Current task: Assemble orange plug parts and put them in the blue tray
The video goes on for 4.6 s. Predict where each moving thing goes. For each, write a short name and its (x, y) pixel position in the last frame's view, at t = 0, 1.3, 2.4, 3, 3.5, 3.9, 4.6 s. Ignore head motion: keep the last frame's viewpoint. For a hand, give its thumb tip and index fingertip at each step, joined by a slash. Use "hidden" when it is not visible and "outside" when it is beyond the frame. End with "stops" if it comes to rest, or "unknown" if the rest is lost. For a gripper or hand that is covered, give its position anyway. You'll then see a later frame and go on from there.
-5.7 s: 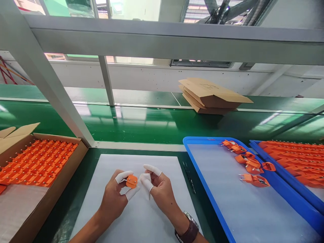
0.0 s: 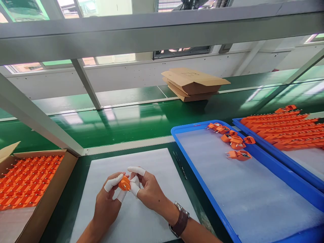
orange plug: (125, 184) (124, 181) (121, 177) (120, 177) (126, 182) (127, 182) (122, 178)
small white wiping cloth: (135, 184) (136, 177) (129, 177) (125, 190) (136, 175) (136, 176) (132, 179)
right hand: (131, 185)/(127, 171) (133, 171)/(132, 169) (127, 179)/(124, 172) (129, 190)/(116, 184) (136, 173)/(128, 168) (138, 178)/(127, 178) (140, 180)/(125, 177)

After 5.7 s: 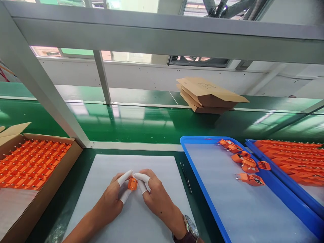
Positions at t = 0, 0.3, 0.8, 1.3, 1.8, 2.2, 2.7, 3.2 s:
orange plug: (132, 184) (127, 176) (126, 177) (125, 177) (123, 176) (124, 179) (124, 177) (127, 176)
small white wiping cloth: (142, 184) (136, 187) (132, 192) (132, 189) (134, 190) (131, 190) (133, 187) (138, 180)
left hand: (124, 190)/(133, 172) (122, 183)/(126, 166) (123, 184)/(125, 168) (124, 182)/(124, 168) (123, 182)/(123, 167) (123, 183)/(122, 168) (124, 182)/(124, 169) (125, 183)/(128, 170)
right hand: (146, 185)/(132, 176) (144, 194)/(129, 183) (139, 190)/(128, 185) (136, 190)/(127, 184) (135, 191)/(127, 183) (134, 191)/(125, 183) (137, 187)/(128, 181) (141, 182)/(133, 175)

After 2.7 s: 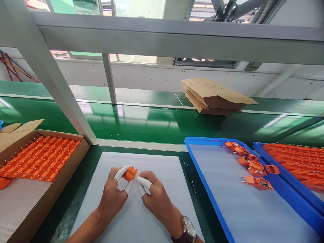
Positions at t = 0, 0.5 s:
small white wiping cloth: (139, 184) (144, 177)
right hand: (142, 184)/(135, 177) (146, 179)/(140, 172)

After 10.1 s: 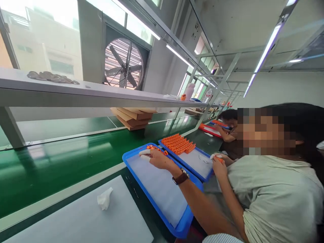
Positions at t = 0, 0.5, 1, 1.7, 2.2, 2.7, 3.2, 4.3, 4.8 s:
orange two-part plug with wires: hidden hidden (140, 175) (61, 239) (70, 230) (74, 222) (68, 231) stops

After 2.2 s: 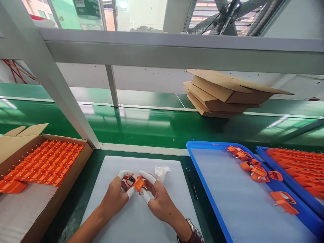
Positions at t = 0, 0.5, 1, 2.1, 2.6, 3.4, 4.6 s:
left hand: (133, 185)/(133, 175) (134, 183)/(136, 175) (132, 181)/(134, 173) (131, 183)/(131, 177) (130, 185)/(128, 168) (133, 185)/(135, 175) (134, 193)/(137, 181)
right hand: (140, 193)/(138, 173) (142, 186)/(140, 173) (140, 191)/(135, 184) (138, 186)/(140, 175) (137, 187)/(138, 179) (141, 189)/(135, 183) (142, 191)/(135, 185)

